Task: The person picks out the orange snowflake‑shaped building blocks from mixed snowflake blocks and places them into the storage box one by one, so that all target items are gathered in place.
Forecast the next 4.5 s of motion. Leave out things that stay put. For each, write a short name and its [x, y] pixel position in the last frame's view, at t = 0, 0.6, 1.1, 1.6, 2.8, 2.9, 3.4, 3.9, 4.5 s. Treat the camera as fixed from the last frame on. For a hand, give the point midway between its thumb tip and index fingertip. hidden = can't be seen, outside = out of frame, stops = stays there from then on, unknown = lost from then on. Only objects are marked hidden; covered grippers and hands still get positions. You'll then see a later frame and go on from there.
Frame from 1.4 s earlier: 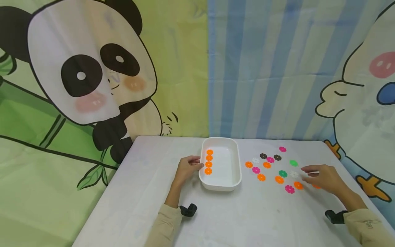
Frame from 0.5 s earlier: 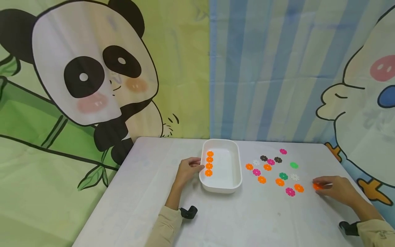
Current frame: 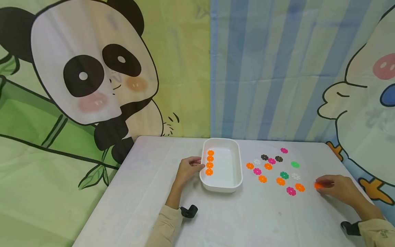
orange snowflake block: [318, 185] [304, 172] [258, 160] [224, 166] [209, 179] stops
right hand: [316, 188] [302, 175] [256, 162] [222, 168] [205, 181] [205, 181] [214, 167] [261, 162] [267, 167]

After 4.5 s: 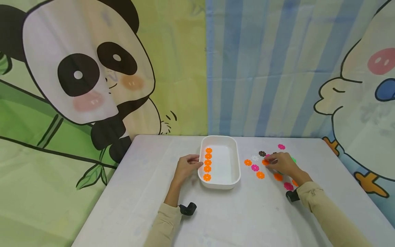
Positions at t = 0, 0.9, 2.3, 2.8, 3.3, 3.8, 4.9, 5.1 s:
orange snowflake block: [265, 162] [266, 163] [215, 139] [215, 146] [215, 150] stops
right hand: [265, 164] [263, 165] [213, 141] [213, 148] [214, 151] [213, 148] [246, 161] [246, 163]

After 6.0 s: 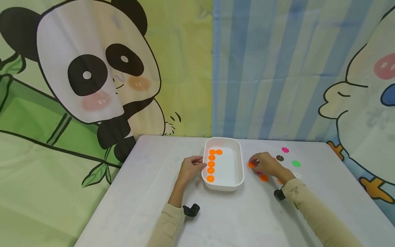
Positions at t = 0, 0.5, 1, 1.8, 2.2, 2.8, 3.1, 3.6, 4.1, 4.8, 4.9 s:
orange snowflake block: [251, 165] [249, 155] [225, 138] [217, 150] [217, 158] stops
right hand: [250, 167] [247, 157] [223, 141] [214, 152] [217, 159] [216, 158] [216, 155] [228, 135] [255, 159] [262, 179] [262, 179]

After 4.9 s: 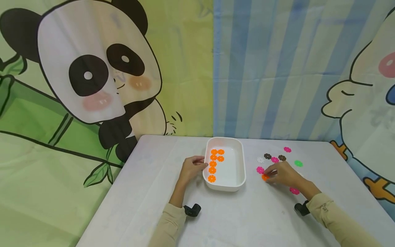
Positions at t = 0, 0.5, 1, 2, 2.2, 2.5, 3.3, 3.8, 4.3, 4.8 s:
orange snowflake block: [265, 178] [266, 176] [266, 177] [232, 159] [226, 160] [222, 162] stops
right hand: [264, 179] [264, 179] [263, 180] [230, 160] [224, 161] [220, 164] [218, 165] [219, 163] [250, 156] [282, 177]

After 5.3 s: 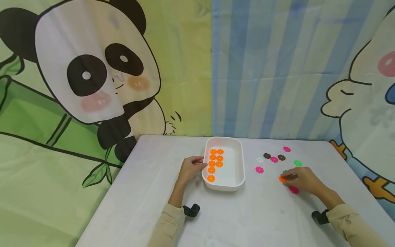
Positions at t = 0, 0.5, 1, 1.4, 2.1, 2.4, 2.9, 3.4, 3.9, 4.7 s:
orange snowflake block: [283, 179] [279, 172] [250, 159] [228, 161] [220, 170] stops
right hand: [282, 181] [277, 174] [249, 161] [227, 162] [217, 171] [217, 173] [217, 170] [251, 160] [296, 178] [302, 189]

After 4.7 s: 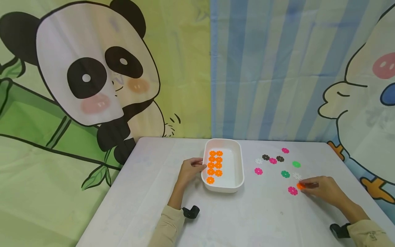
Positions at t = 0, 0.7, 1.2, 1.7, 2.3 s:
orange snowflake block: [301, 186] [285, 170] [247, 160] [222, 173] [219, 180]
right hand: [301, 190] [285, 173] [245, 163] [220, 175] [216, 182]

